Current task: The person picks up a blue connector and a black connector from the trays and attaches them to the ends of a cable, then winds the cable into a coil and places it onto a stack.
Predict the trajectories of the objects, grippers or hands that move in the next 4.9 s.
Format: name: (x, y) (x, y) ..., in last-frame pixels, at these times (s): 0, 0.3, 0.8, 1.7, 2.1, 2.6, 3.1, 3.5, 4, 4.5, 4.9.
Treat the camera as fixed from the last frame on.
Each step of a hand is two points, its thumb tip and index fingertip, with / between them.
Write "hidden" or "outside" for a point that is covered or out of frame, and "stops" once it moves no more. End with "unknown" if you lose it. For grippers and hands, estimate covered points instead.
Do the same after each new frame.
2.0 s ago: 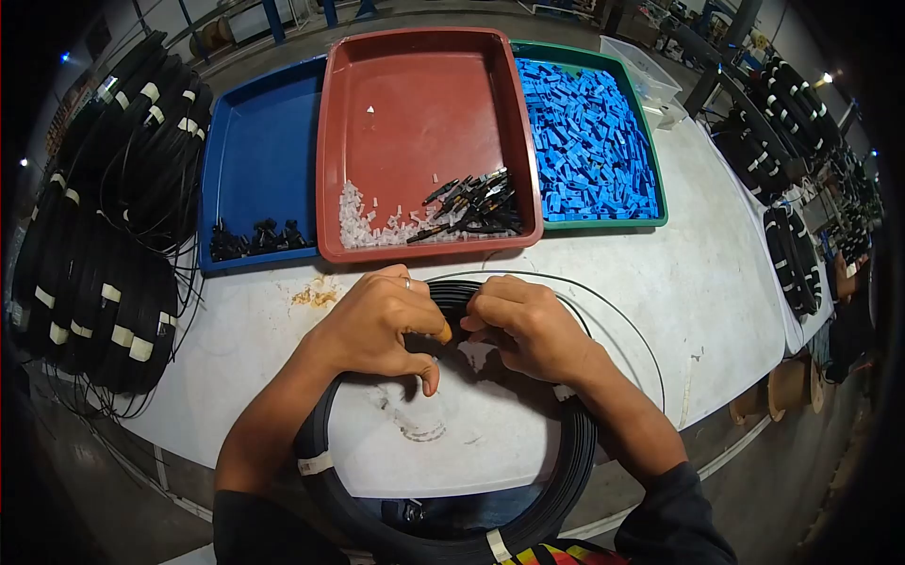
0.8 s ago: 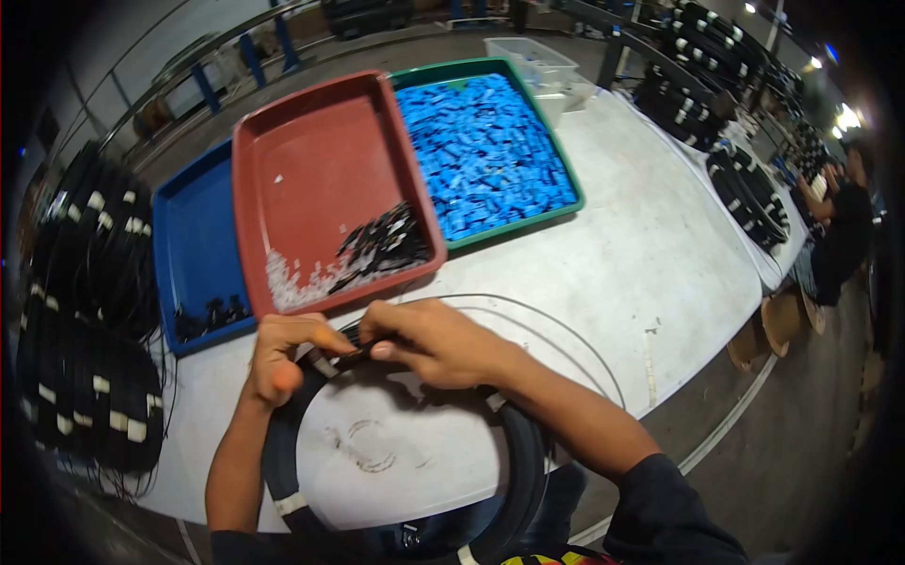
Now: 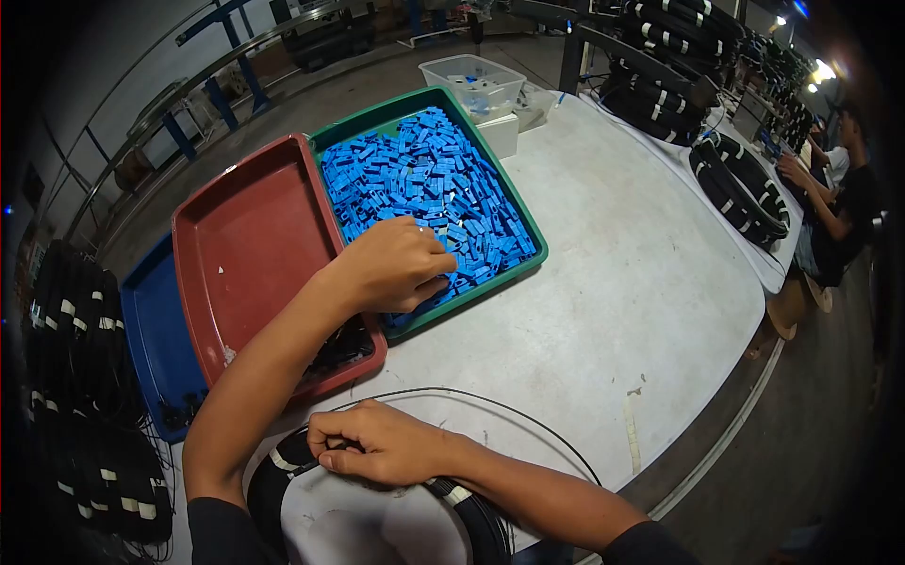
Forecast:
blue connector: hidden hidden hidden hidden hidden (241, 397) (290, 444) (281, 458) stops
coiled black cable: (379, 508) (375, 508) (375, 501) (363, 496) (356, 506) (335, 546) (326, 540) (331, 543) (336, 543) (341, 546) (344, 547)
left hand: (436, 287)/(442, 275) (431, 272)/(447, 263) (436, 243)/(442, 224) (417, 172)/(434, 170) (409, 163)/(427, 148) (230, 403)/(244, 385) (293, 453)/(290, 436) (294, 462)/(289, 449) (295, 462)/(289, 448) (304, 472)/(297, 455) (301, 465)/(297, 451)
right hand: (324, 465)/(331, 456) (330, 461)/(329, 452) (321, 457)/(327, 450) (328, 452)/(333, 447) (325, 448)/(334, 446) (319, 456)/(319, 444) (328, 452)/(310, 438) (328, 456)/(308, 444) (354, 457)/(305, 448) (359, 454)/(317, 453) (359, 457)/(306, 447)

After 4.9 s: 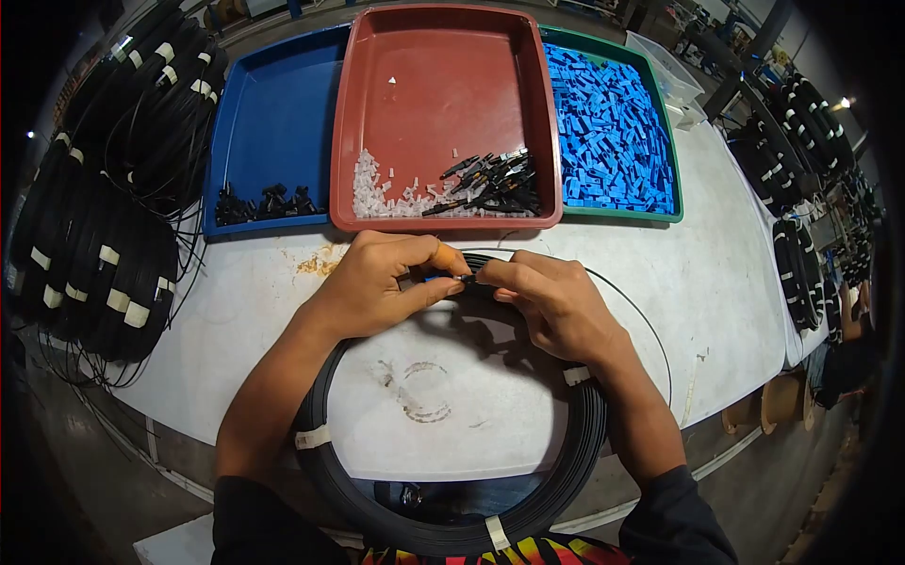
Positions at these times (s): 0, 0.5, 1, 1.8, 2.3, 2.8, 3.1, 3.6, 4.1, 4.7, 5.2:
blue connector: (433, 280) (441, 265) (444, 258) (448, 247) (457, 259) (455, 268) (458, 274) (459, 270) (460, 282) (460, 301) (464, 298)
left hand: (454, 288)/(459, 270) (457, 285)/(460, 247) (447, 271)/(438, 253) (443, 254)/(449, 218) (450, 268)/(446, 207) (451, 283)/(462, 229) (457, 290)/(467, 241) (463, 294)/(462, 235) (455, 297)/(449, 254) (462, 307)/(468, 256) (473, 304)/(471, 220)
right hand: (512, 304)/(477, 268) (509, 291)/(486, 258) (509, 286)/(498, 253) (511, 276)/(504, 253) (521, 275)/(502, 251) (509, 277)/(514, 263) (509, 277)/(515, 266) (501, 282)/(515, 267) (498, 291)/(509, 275) (509, 296)/(513, 283) (505, 298)/(508, 282)

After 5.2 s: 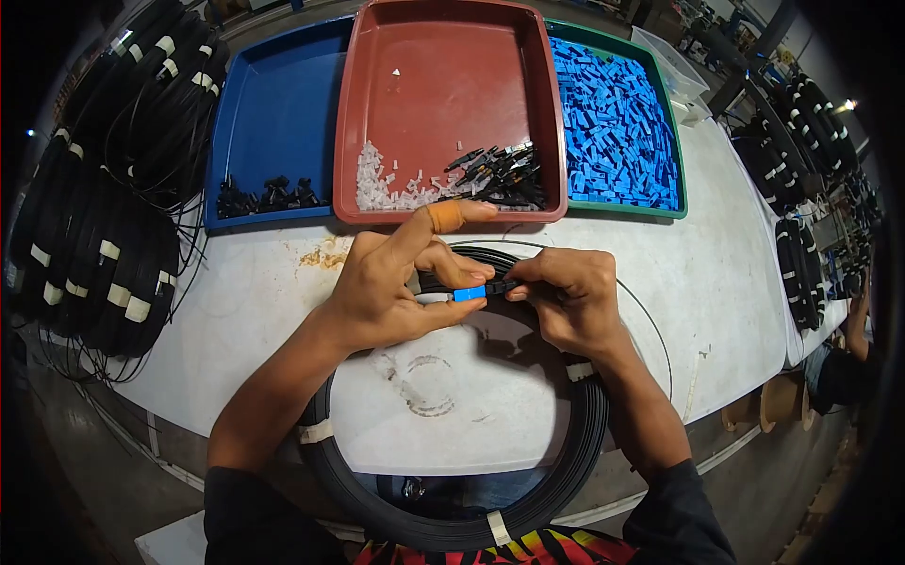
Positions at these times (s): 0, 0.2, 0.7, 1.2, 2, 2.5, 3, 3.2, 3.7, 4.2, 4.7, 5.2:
left hand: (478, 298)/(477, 213) (478, 296)/(482, 211) (459, 296)/(463, 238) (462, 302)/(446, 263) (461, 287)/(465, 264) (473, 305)/(472, 292) (471, 307)/(469, 295) (471, 313)/(473, 310) (477, 314)/(473, 312) (472, 317)/(470, 308) (467, 311)/(460, 301) (473, 317)/(468, 305)
right hand: (510, 292)/(514, 276) (513, 289)/(515, 276) (507, 292)/(510, 277) (511, 292)/(510, 275) (509, 291)/(508, 272) (523, 305)/(515, 288) (522, 288)/(510, 288) (521, 307)/(508, 286) (522, 315)/(508, 290) (512, 310)/(506, 293) (518, 309)/(507, 296) (517, 309)/(512, 299)

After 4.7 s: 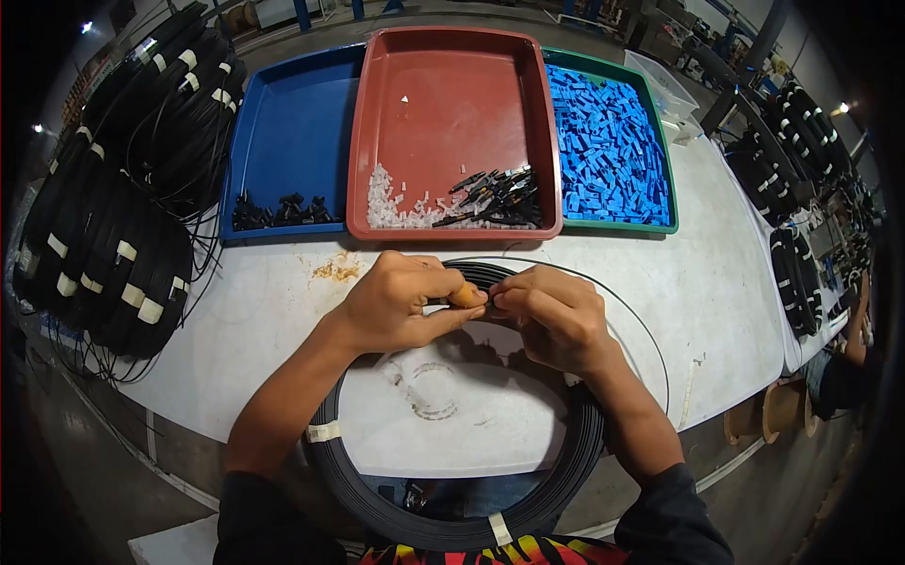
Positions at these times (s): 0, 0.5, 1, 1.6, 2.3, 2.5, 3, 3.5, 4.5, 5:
left hand: (470, 317)/(463, 307) (475, 322)/(471, 310) (478, 311)/(470, 306) (464, 304)/(459, 292) (458, 290)/(449, 288) (458, 305)/(457, 301) (459, 300)/(459, 291) (464, 301)/(456, 299) (466, 302)/(464, 295) (464, 294)/(462, 286)
right hand: (517, 316)/(505, 303) (515, 316)/(510, 305) (515, 304)/(520, 300) (506, 296)/(505, 294) (497, 283)/(483, 273) (493, 294)/(489, 288) (503, 294)/(488, 286) (504, 292)/(489, 281) (505, 301)/(493, 285) (504, 300)/(492, 284)

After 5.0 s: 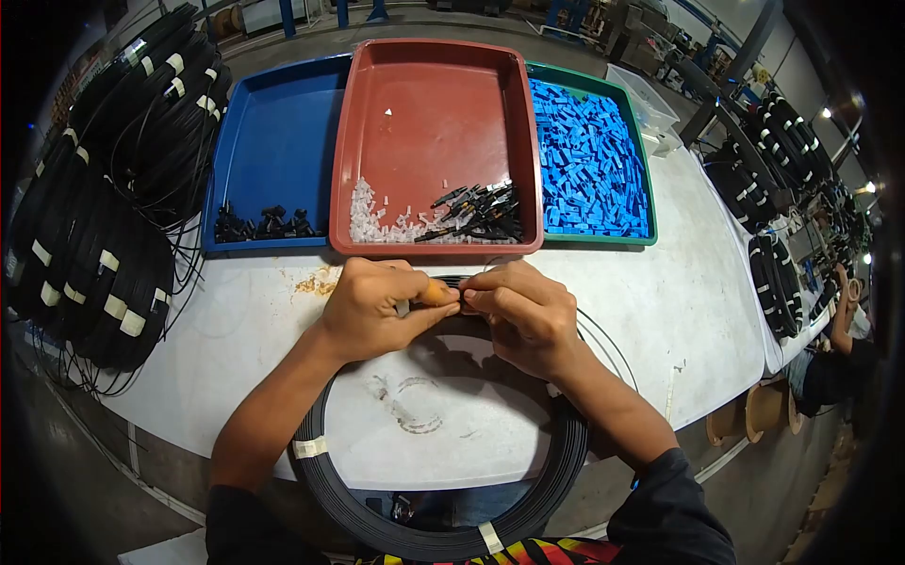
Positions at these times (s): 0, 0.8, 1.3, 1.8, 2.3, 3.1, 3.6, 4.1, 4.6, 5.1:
left hand: (448, 310)/(446, 302) (447, 310)/(443, 306) (447, 314)/(443, 305) (450, 317)/(445, 311) (455, 315)/(449, 309) (447, 309)/(441, 302) (451, 308)/(444, 302) (454, 318)/(446, 320) (453, 320)/(437, 329) (454, 312)/(443, 313)

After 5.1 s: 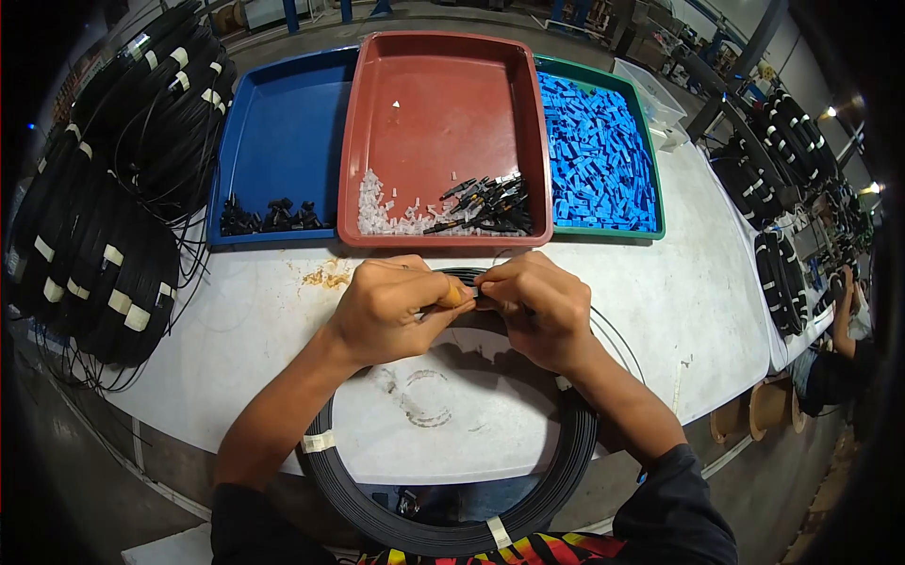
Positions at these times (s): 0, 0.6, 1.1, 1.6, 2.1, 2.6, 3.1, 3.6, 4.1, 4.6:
left hand: (465, 303)/(454, 304) (472, 309)/(458, 314) (467, 306)/(456, 300) (470, 309)/(452, 316) (459, 304)/(451, 304) (467, 305)/(454, 313) (464, 308)/(446, 320) (469, 309)/(461, 313) (464, 313)/(442, 324) (463, 303)/(456, 296)
right hand: (492, 293)/(493, 290) (504, 311)/(499, 300) (504, 301)/(503, 295) (506, 312)/(504, 301) (499, 303)/(495, 292) (506, 311)/(503, 306) (495, 313)/(498, 300) (503, 318)/(503, 302) (506, 316)/(501, 302) (505, 308)/(496, 289)

